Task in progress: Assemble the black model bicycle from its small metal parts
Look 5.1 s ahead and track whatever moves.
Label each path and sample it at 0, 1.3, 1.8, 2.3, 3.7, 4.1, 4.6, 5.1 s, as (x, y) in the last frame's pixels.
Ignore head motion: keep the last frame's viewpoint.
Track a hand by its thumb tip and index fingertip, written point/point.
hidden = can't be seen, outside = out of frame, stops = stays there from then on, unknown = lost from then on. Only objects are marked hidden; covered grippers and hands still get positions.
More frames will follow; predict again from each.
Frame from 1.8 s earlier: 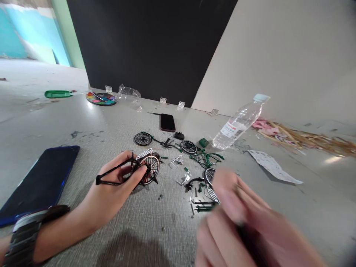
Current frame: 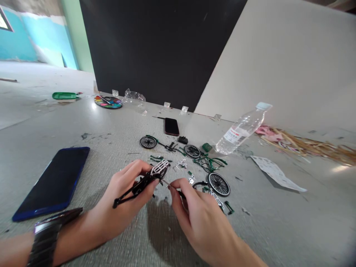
black model bicycle frame with rear wheel: (148, 181) (148, 185) (147, 186) (144, 180) (145, 180) (146, 185) (146, 186) (148, 191)
small black-handled screwdriver: (177, 191) (174, 189) (177, 192) (175, 187) (177, 191) (173, 186) (169, 185) (170, 185)
left hand: (155, 179)/(153, 182) (156, 184)/(160, 184) (154, 185)/(157, 185) (153, 176)/(151, 177) (151, 177)/(150, 178) (151, 182)/(153, 185) (153, 183)/(158, 182) (152, 187)/(156, 187)
right hand: (174, 193)/(170, 197) (170, 183)/(172, 201) (174, 191)/(172, 198) (183, 195)/(169, 184) (177, 194)/(172, 192) (174, 181)/(174, 197) (175, 196)/(170, 200) (171, 193)/(169, 199)

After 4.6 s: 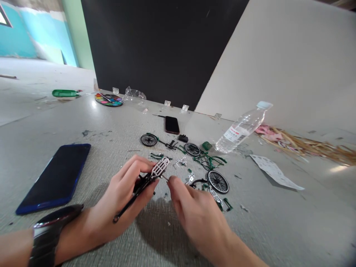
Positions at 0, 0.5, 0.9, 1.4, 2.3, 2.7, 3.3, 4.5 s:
black model bicycle frame with rear wheel: (147, 182) (149, 186) (150, 196) (150, 173) (167, 184) (167, 180) (155, 166) (148, 168)
small black-handled screwdriver: (170, 182) (170, 181) (177, 187) (174, 179) (213, 192) (207, 184) (190, 183) (185, 192)
left hand: (154, 178)/(159, 177) (153, 183)/(157, 182) (150, 192)/(157, 191) (157, 175)/(155, 175) (163, 197)/(162, 170) (153, 166)/(164, 163) (152, 156)/(152, 153) (148, 154)/(147, 160)
right hand: (176, 192)/(170, 196) (171, 189)/(170, 195) (169, 185)/(168, 200) (175, 180)/(177, 199) (194, 187)/(211, 204) (190, 185)/(206, 193) (182, 178)/(175, 175) (177, 186)/(170, 186)

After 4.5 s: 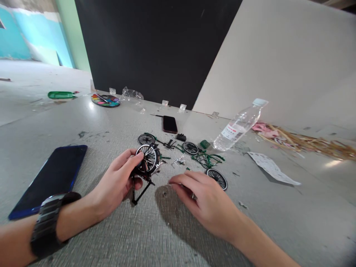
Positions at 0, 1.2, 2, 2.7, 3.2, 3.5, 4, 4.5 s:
black model bicycle frame with rear wheel: (146, 168) (147, 169) (147, 169) (148, 170) (148, 170) (149, 171) (149, 172) (151, 175)
small black-handled screwdriver: (184, 190) hidden hidden (189, 172) (188, 177) (186, 180) (185, 185) (184, 188)
left hand: (145, 153)/(144, 160) (146, 154)/(144, 162) (147, 156)/(145, 164) (148, 155)/(146, 163) (149, 156)/(146, 164) (149, 156)/(146, 164) (150, 158)/(147, 166) (153, 161)/(149, 169)
right hand: (175, 185)/(169, 185) (207, 163)/(201, 162) (202, 167)/(202, 170) (187, 172)/(184, 170) (192, 180)/(183, 179) (192, 183)/(185, 183) (186, 185)/(179, 183) (183, 186)/(175, 181)

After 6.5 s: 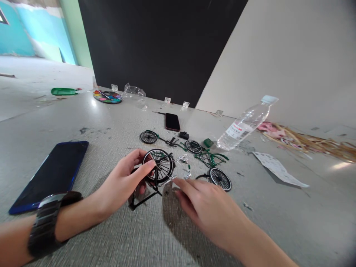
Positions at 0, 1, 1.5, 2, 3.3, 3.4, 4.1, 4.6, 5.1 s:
black model bicycle frame with rear wheel: (155, 174) (155, 173) (154, 173) (154, 173) (164, 177) (164, 177) (164, 182) stops
small black-handled screwdriver: (179, 190) hidden hidden hidden hidden hidden (190, 185) stops
left hand: (157, 159)/(152, 167) (157, 160)/(153, 166) (157, 160)/(153, 166) (157, 160)/(153, 166) (167, 183)/(174, 166) (168, 186)/(174, 166) (172, 208)/(176, 167) (173, 205)/(177, 169) (172, 203)/(177, 170)
right hand: (180, 192)/(172, 182) (177, 193)/(172, 191) (179, 194)/(172, 190) (179, 192)/(174, 191) (186, 182)/(179, 177) (186, 181)/(179, 177) (186, 184)/(179, 181) (185, 184)/(179, 181) (182, 181)/(182, 182)

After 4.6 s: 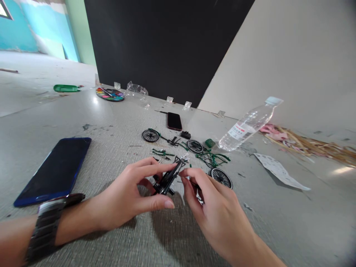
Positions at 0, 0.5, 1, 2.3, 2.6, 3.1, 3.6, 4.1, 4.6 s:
left hand: (175, 203)/(179, 167) (174, 201)/(179, 169) (174, 205)/(180, 173) (172, 191)/(174, 170) stops
right hand: (187, 183)/(181, 180) (184, 180)/(184, 181) (185, 181)/(187, 192) (183, 180)/(181, 181) (184, 182)/(182, 184) (182, 183)/(180, 184) stops

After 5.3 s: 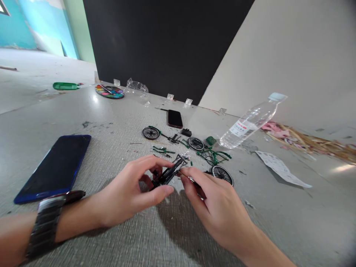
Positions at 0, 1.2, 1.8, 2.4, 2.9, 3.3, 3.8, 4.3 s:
small black-handled screwdriver: (193, 182) (194, 184) (195, 183) (184, 178) (194, 184) (195, 184) (186, 178) (184, 176)
right hand: (185, 181)/(180, 181) (185, 182)/(188, 187) (186, 182)/(189, 186) (184, 174)/(186, 186) (186, 178)/(185, 184) (182, 176)/(185, 183) (183, 174)/(186, 185) (189, 181)/(182, 175)

